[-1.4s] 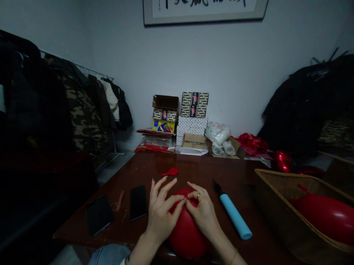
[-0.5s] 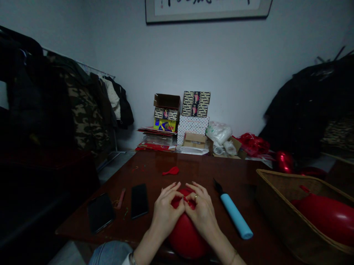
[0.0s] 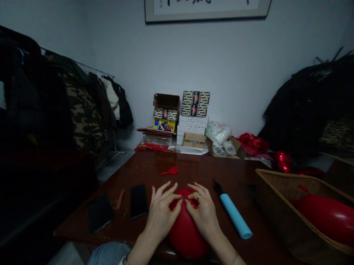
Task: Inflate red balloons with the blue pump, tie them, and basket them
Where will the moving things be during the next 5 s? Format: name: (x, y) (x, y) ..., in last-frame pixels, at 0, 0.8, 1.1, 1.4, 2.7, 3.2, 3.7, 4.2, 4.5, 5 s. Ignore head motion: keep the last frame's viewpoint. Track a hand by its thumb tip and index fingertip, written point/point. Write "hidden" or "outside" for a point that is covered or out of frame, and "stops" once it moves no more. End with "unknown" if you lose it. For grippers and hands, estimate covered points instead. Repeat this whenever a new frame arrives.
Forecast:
large inflated red balloon: (187, 227) (186, 226) (187, 226) (185, 221) (188, 226) (190, 223) (191, 219) (200, 201) (212, 198) (240, 189)
left hand: (179, 201)/(183, 199) (179, 203)/(183, 199) (178, 200)/(181, 197) (176, 195)/(178, 194) (183, 195)/(188, 188) (184, 197)/(190, 191) (184, 209)/(196, 196) (194, 204)/(205, 192) (207, 202)/(218, 191) (237, 197)/(247, 189)
right hand: (189, 200)/(188, 203) (187, 201)/(185, 203) (187, 200)/(186, 204) (187, 201)/(184, 201) (187, 202)/(186, 201) (187, 215)/(194, 186) (189, 240)/(195, 191) (201, 221)/(210, 186) (212, 216)/(223, 184) unknown

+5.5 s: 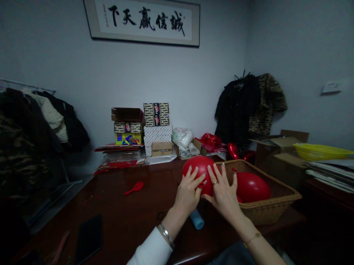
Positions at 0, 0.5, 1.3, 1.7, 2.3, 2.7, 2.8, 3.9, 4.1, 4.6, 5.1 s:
large inflated red balloon: (200, 175) (212, 165) (226, 168) (228, 170) (229, 171) (231, 171) (233, 172) (242, 179) stops
small red balloon: (137, 187) (137, 187) (137, 187) (137, 187) (137, 187) (137, 187) (137, 187) (137, 187) (137, 187) (138, 188) (144, 188)
blue hand pump: (196, 217) (196, 217) (196, 217) (196, 217) (196, 217) (196, 217) (196, 217) (196, 217) (196, 217) (180, 197) (178, 200)
left hand: (199, 185)/(205, 176) (215, 174)/(223, 165) (226, 173)/(231, 166) (228, 179)/(232, 177) (228, 175)/(223, 160) (225, 175)/(219, 161) (221, 175)/(215, 161) (142, 198)/(137, 189) (133, 198)/(129, 190) (128, 193)/(129, 193) (140, 192)/(142, 193)
right hand: (207, 190)/(210, 168) (219, 178)/(226, 157) (234, 178)/(232, 160) (250, 180)/(237, 162) (237, 170)/(239, 159) (233, 168)/(236, 156) (230, 167)/(232, 155) (183, 206)/(186, 191) (184, 208)/(187, 194) (185, 213)/(186, 198) (192, 212)/(185, 200)

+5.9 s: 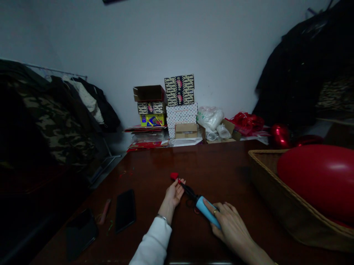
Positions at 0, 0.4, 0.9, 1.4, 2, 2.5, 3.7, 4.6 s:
small red balloon: (175, 176) (174, 178) (176, 180) (172, 184) (158, 189) (155, 188) (154, 179) (148, 183)
blue hand pump: (206, 210) (205, 211) (204, 211) (200, 214) (181, 221) (174, 224) (178, 226) (190, 251)
left hand: (178, 180)/(180, 179) (180, 180)/(183, 182) (180, 182)/(186, 184) (177, 183)/(181, 185) (164, 183)/(167, 189) (159, 181)/(162, 190) (164, 186)/(166, 193) (156, 184)/(160, 191)
right hand: (218, 222)/(205, 203) (216, 224)/(204, 202) (213, 225)/(202, 201) (210, 228)/(199, 204) (189, 238)/(182, 209) (182, 240)/(177, 212) (187, 245)/(180, 212) outside/(191, 241)

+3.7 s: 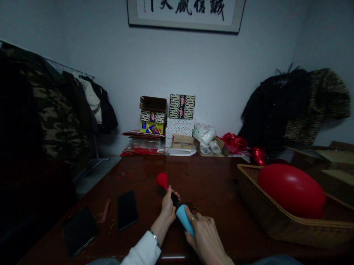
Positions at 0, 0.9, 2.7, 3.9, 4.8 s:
small red balloon: (162, 180) (156, 183) stops
blue hand pump: (185, 219) (196, 239) (192, 236) (194, 240) (187, 228)
left hand: (171, 186)/(173, 192) (163, 184)/(167, 191) (165, 184)/(169, 193) stops
right hand: (193, 234)/(187, 207) (209, 258)/(198, 229) (203, 251)/(191, 224) (206, 258)/(196, 231) (197, 244)/(188, 219)

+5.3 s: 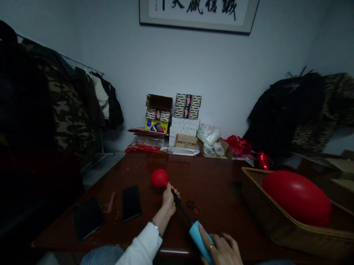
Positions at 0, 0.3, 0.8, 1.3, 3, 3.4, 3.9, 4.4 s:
small red balloon: (160, 178) (166, 180) (163, 178) (159, 179) (159, 176) (168, 178) (163, 176) (157, 176)
blue hand pump: (197, 235) (190, 220) (191, 224) hidden (197, 233) (191, 220) (195, 230) (196, 232)
right hand: (210, 253)/(200, 227) (198, 233)/(191, 211) (200, 240)/(192, 215) unknown

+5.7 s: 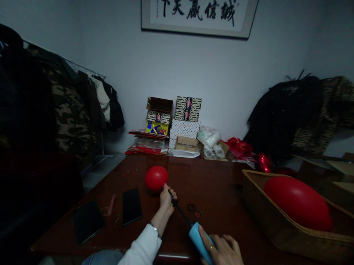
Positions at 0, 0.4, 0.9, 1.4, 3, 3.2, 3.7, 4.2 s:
small red balloon: (157, 178) (164, 181) (160, 179) (160, 179) (162, 182) (166, 182) (161, 179) (159, 180)
blue hand pump: (197, 237) (187, 221) (197, 239) (195, 232) (191, 226) (188, 222) (196, 239) hidden
left hand: (165, 181)/(169, 190) (172, 186)/(175, 196) (168, 183)/(171, 192) (168, 183)/(171, 192) (171, 185)/(174, 195) (172, 186)/(176, 196) (168, 183)/(171, 192) (169, 184)/(172, 193)
right hand: (208, 253)/(198, 226) (196, 234)/(189, 212) (208, 256)/(201, 230) (204, 246)/(194, 221) (201, 239)/(192, 216) (198, 234)/(190, 212) (208, 254)/(199, 229) unknown

